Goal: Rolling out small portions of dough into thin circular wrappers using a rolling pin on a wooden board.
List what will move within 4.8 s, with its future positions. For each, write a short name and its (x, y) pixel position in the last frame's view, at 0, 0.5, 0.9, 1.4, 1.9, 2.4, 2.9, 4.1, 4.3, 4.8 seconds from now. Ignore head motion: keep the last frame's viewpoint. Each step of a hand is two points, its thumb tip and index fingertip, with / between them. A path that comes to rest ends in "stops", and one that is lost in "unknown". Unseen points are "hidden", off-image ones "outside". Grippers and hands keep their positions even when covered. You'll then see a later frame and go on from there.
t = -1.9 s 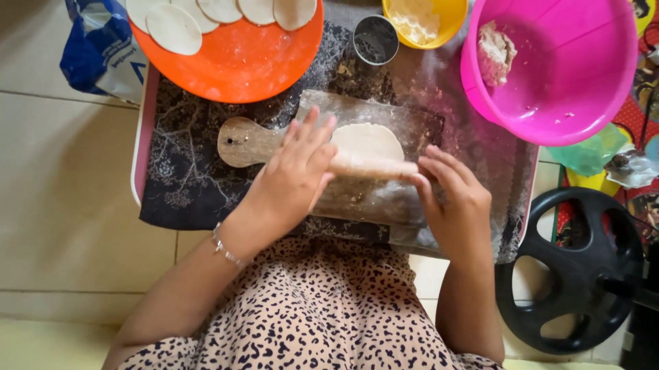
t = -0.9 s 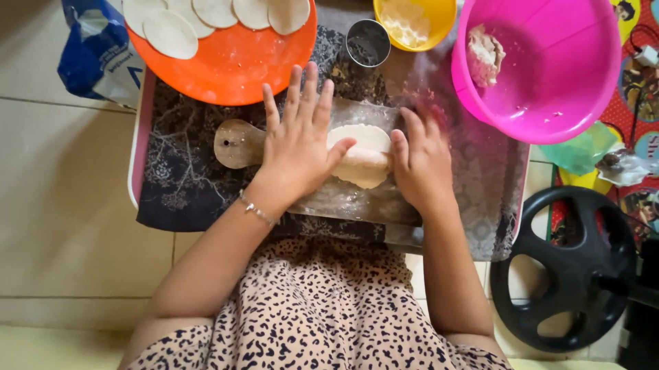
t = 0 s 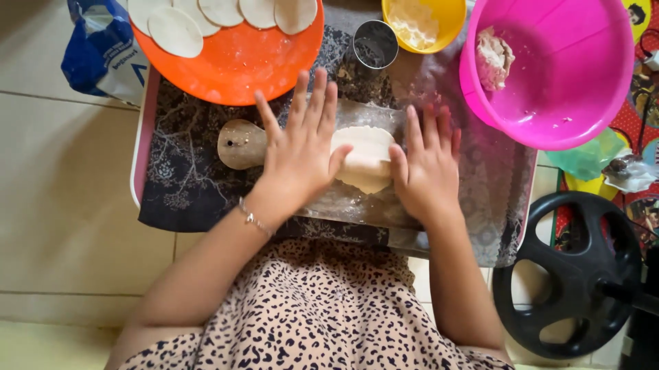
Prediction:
wooden rolling pin: (360, 164) (364, 140) (362, 161) (367, 133) (366, 144) (362, 161) (364, 146) (446, 197) (479, 193) (494, 188)
flat round piece of dough: (364, 159) (365, 157) (364, 159) (365, 158) (365, 158) (364, 159) (365, 158) (365, 165) (363, 168) (395, 111)
left hand: (356, 144)/(331, 80) (365, 98)/(326, 34) (359, 134)/(332, 69) (364, 82)/(329, 20) (364, 109)/(329, 48) (357, 141)/(336, 79) (359, 119)/(334, 58) (373, 139)/(375, 130) (368, 140)/(371, 143) (383, 129)/(391, 141)
right hand: (395, 146)/(412, 109) (409, 98)/(424, 72) (394, 136)/(418, 100) (408, 87)/(421, 70) (401, 107)/(418, 78) (397, 139)/(410, 107) (398, 114)/(413, 82) (475, 231)/(487, 213) (501, 225)/(516, 213) (509, 222)/(525, 210)

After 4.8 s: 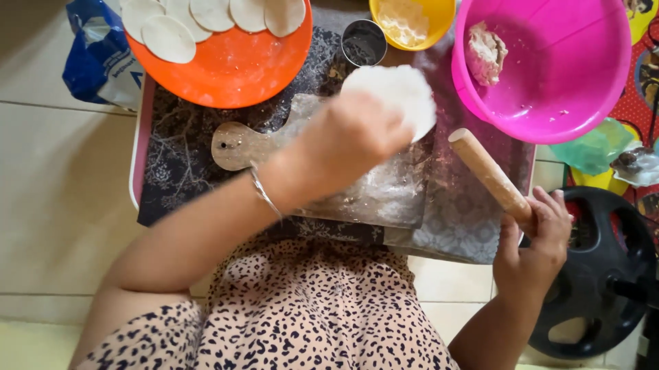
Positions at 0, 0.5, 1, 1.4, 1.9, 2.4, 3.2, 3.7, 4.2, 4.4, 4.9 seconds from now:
wooden rolling pin: (495, 181) (374, 142) (366, 146) (362, 155) (363, 155) (365, 157) (363, 170) (365, 158) (362, 176) (360, 185) (363, 192)
flat round piece of dough: (389, 105) (370, 144) stops
left hand: (379, 123)/(387, 135) (341, 133)/(349, 114) (341, 115)/(331, 49) (340, 127)/(335, 68) (353, 131)/(340, 73) (353, 136)/(340, 80) (348, 167)/(339, 109) (356, 133)/(336, 76) (352, 179)/(334, 120) (349, 201)/(332, 141) (331, 196)/(332, 179)
right hand: (512, 215)/(527, 202) (404, 158)/(414, 139) (402, 120)/(405, 85) (401, 134)/(412, 97) (401, 134)/(416, 99) (401, 137)/(415, 106) (397, 165)/(412, 127) (400, 130)/(417, 97) (390, 176)/(410, 137) (384, 197)/(410, 155) (388, 204)/(401, 182)

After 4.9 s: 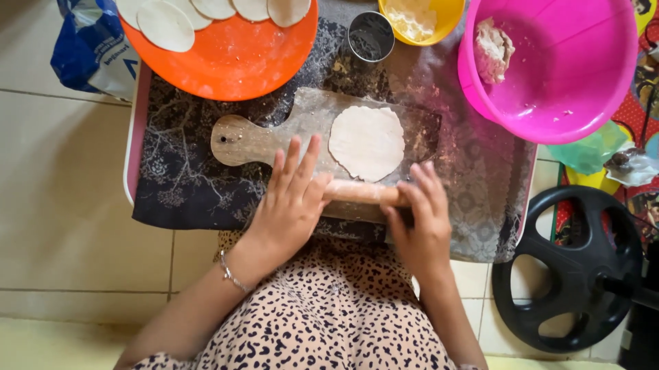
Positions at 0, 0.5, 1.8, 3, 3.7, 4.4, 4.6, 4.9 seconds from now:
wooden rolling pin: (361, 192) (368, 158) (366, 163) (398, 177) (462, 160) (474, 159) (476, 168) (476, 168)
flat round piece of dough: (367, 143) (367, 143) (370, 141) (367, 146) (371, 147) (372, 146) (374, 149) (377, 157)
left hand: (329, 196)/(330, 179) (347, 158)/(346, 116) (349, 130)/(347, 72) (372, 126)/(384, 106) (388, 130)/(392, 136) (388, 127)/(393, 127) (389, 134)/(394, 135) (396, 149)/(399, 160)
right hand: (386, 205)/(399, 183) (413, 147)/(415, 135) (400, 136)/(415, 96) (423, 206)/(436, 187) (466, 191)/(484, 181) (466, 183)/(484, 174) (416, 172)/(440, 154) (389, 174)/(394, 157)

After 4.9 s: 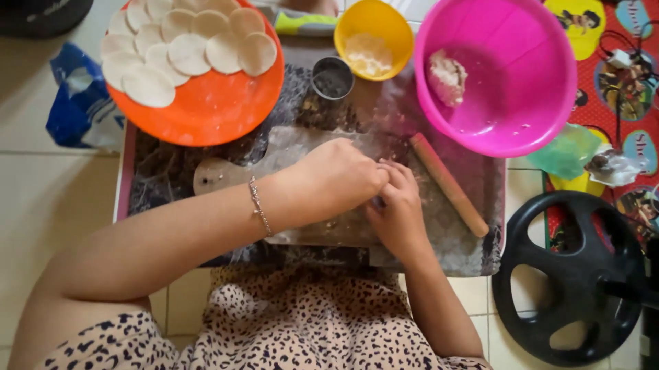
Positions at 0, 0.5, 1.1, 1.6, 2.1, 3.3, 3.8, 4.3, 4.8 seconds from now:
flat round piece of dough: (351, 185) (355, 199) (341, 177) (347, 179) (343, 176) (340, 174) (337, 173) (340, 166) (310, 171)
left hand: (365, 175)/(369, 186) (345, 191)/(347, 189) (346, 159)/(344, 148) (344, 158)/(355, 147) (327, 167)/(338, 143) (315, 169)/(323, 142) (319, 179)/(320, 138) (327, 174)/(324, 136) (295, 181)/(281, 151)
right hand: (366, 199)/(368, 182) (352, 207)/(356, 197) (360, 182)/(365, 184) (359, 192)/(370, 194) (361, 186)/(380, 195) (362, 181)/(370, 176) (324, 200)/(352, 167) (357, 186)/(372, 171) (322, 194)/(323, 192)

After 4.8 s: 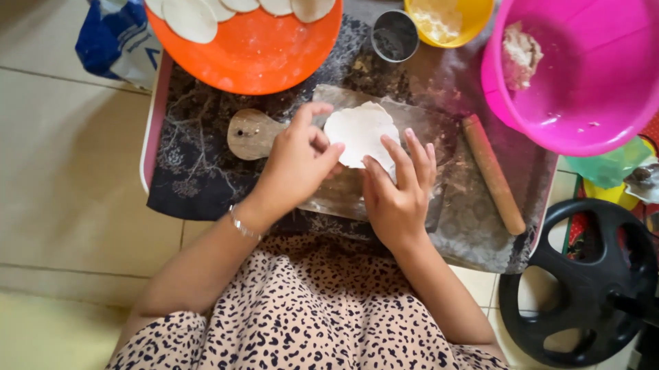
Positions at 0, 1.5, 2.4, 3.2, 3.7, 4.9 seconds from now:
flat round piece of dough: (361, 138) (363, 163) stops
round metal cutter cup: (394, 37) (394, 37) (376, 159) (369, 165) (359, 161) (362, 161)
left hand: (340, 147)/(329, 112) (381, 239)/(367, 197) (293, 144)/(303, 137) (340, 157)/(347, 146) (287, 128)/(300, 126) (271, 138)/(280, 127)
right hand: (364, 165)/(366, 162) (421, 102)/(434, 80) (370, 178)/(383, 123) (356, 182)/(374, 133) (323, 178)/(323, 159) (339, 164)/(330, 139)

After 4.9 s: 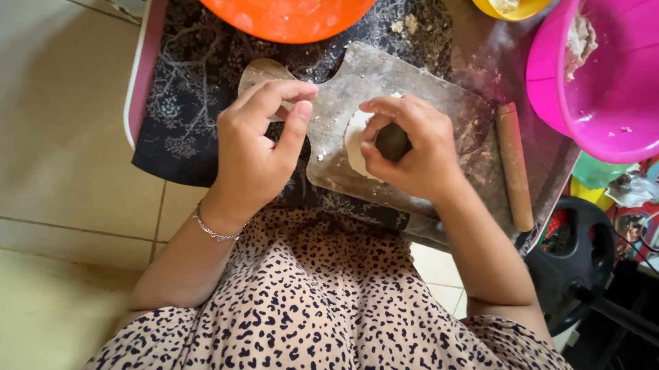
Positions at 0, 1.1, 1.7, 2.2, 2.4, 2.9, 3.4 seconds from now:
round metal cutter cup: (392, 141) (489, 131) stops
left hand: (306, 103)/(315, 90) (361, 121)/(368, 105) (367, 114)/(381, 87) (362, 113)/(380, 83) (401, 133)/(416, 110) (384, 169)/(403, 127) (385, 161)/(400, 141)
right hand: (367, 141)/(365, 111) (491, 117)/(517, 98) (434, 178)/(440, 169) (426, 176)/(432, 166) (422, 177)/(448, 155) (451, 188)/(457, 184) (462, 195)/(469, 181)

